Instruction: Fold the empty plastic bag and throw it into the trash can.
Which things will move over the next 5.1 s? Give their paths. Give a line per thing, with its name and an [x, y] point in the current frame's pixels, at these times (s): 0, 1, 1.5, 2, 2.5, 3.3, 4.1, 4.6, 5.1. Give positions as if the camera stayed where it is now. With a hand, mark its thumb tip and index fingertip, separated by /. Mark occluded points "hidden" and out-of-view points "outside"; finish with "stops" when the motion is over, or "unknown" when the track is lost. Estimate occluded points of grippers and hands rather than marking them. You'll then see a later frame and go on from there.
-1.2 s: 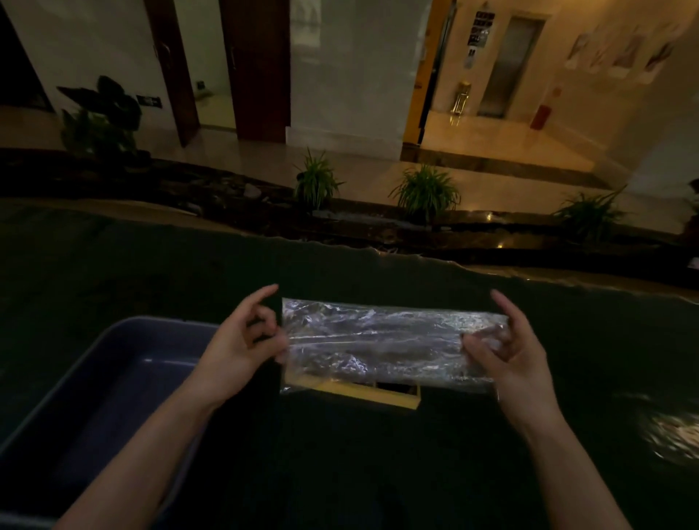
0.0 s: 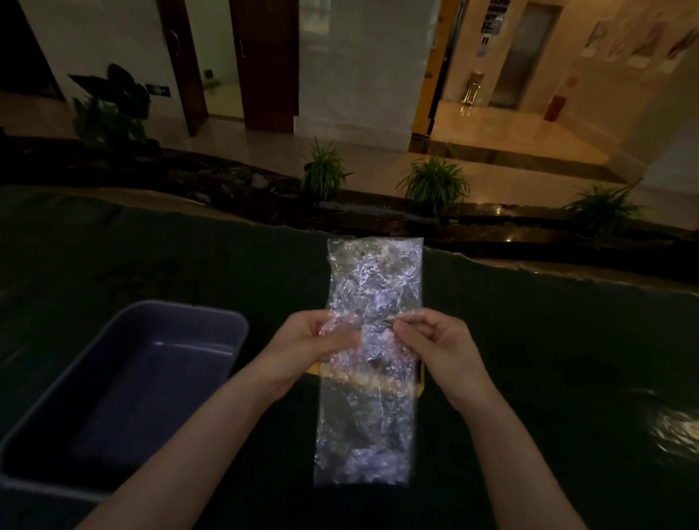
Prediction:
clear plastic bag: [370, 355] [382, 364] [380, 364] [365, 375] [388, 406] outside outside outside outside
left hand: [362, 337]/[360, 325] [362, 335]/[349, 305] [361, 368]/[352, 335] [346, 400]/[339, 383] [359, 413]/[360, 405] outside outside outside outside
right hand: [394, 327]/[388, 321] [411, 350]/[416, 315] [406, 371]/[402, 365] [400, 391]/[390, 378] [424, 431]/[417, 440] outside outside outside outside

